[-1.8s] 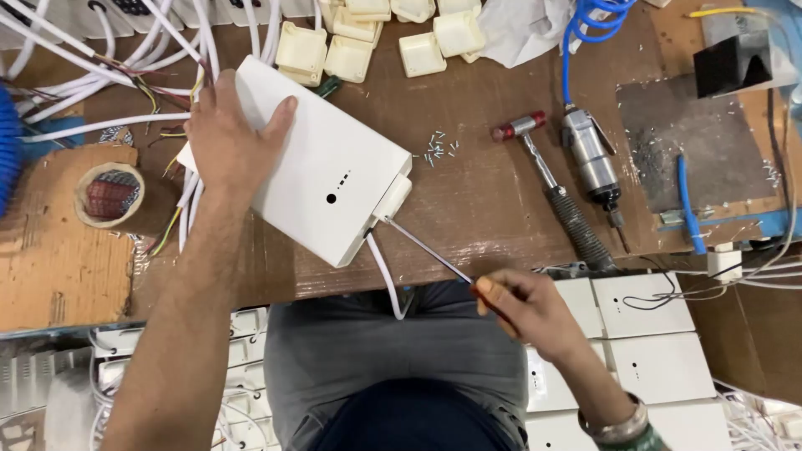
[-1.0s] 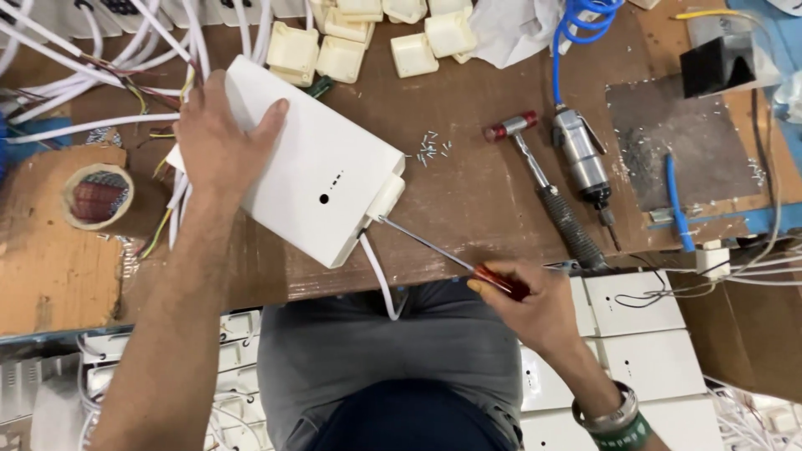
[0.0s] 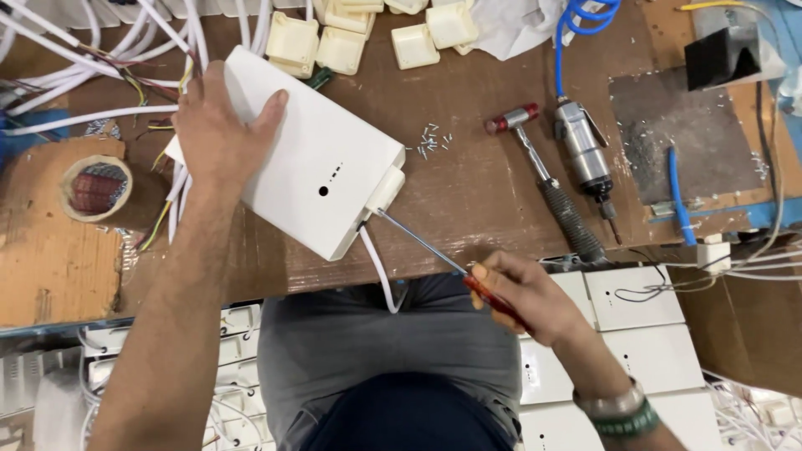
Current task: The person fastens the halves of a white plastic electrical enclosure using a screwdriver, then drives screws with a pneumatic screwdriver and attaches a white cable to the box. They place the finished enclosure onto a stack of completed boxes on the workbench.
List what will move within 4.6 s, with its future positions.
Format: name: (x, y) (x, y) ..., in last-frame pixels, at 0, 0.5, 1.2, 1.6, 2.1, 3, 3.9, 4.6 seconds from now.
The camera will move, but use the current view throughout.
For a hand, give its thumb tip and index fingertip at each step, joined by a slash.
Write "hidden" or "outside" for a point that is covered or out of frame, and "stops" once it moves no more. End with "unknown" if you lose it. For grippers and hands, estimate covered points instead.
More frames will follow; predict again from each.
white enclosure with cream end cap: (303, 153) (304, 153) (303, 156) (304, 156) (305, 154) (302, 151) (281, 186) (280, 161)
red-handled screwdriver: (461, 272) (463, 272) (467, 263) (466, 267) (465, 263) (497, 197) (418, 250) (524, 255)
left hand: (276, 94)/(224, 66) (277, 94)/(223, 66) (274, 96)/(222, 70) (277, 95)/(226, 66) (278, 96)/(226, 66) (263, 90)/(216, 71) (218, 113)/(163, 87) (406, 234)/(395, 165)
right hand: (484, 271)/(482, 289) (484, 270)/(476, 289) (476, 286)/(486, 256) (476, 291)/(486, 265) (477, 284)/(487, 256) (454, 237)/(467, 256) (356, 264)/(412, 239) (544, 291)/(548, 254)

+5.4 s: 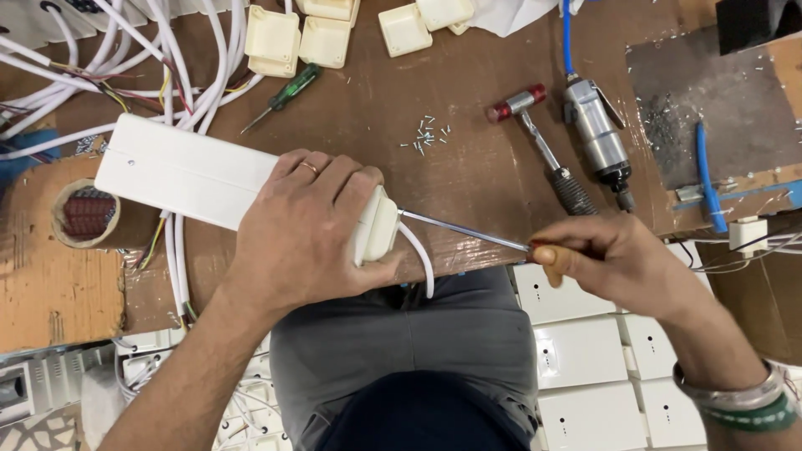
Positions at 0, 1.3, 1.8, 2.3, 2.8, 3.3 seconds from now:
white enclosure with cream end cap: (241, 188) (222, 195) (222, 192) (224, 192) (217, 196) (207, 204)
red-handled screwdriver: (516, 247) (511, 248) (512, 249) (508, 247) (514, 248) (523, 187)
left hand: (398, 243)/(370, 173) (381, 243)/(357, 183) stops
right hand: (543, 263)/(526, 253) (537, 263)/(541, 235) (541, 269)/(542, 234) (538, 270)/(542, 230) (542, 269)/(541, 243) (536, 217)/(546, 186)

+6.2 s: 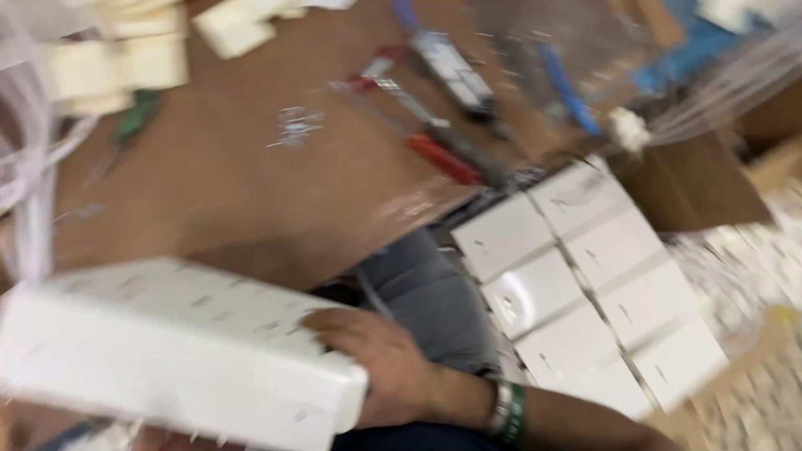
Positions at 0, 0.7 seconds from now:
white enclosure with cream end cap: (182, 357) outside
left hand: (149, 406)/(171, 388) outside
right hand: (324, 410)/(316, 337) outside

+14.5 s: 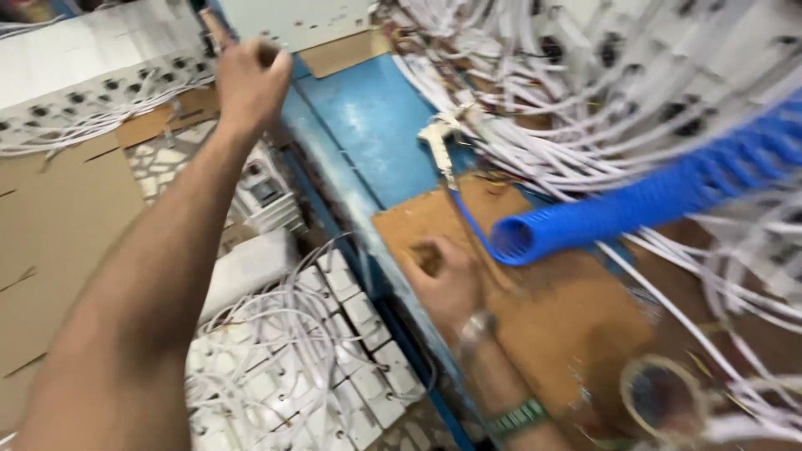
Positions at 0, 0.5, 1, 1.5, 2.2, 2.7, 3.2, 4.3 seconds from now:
white enclosure with long cable: (298, 19) (298, 19) (311, 5) (260, 37) (521, 395) outside outside outside
right hand: (411, 260)/(417, 248) (407, 240)/(413, 243) (409, 233)/(415, 238) (405, 253)/(408, 253) (304, 450)/(297, 444) outside outside outside

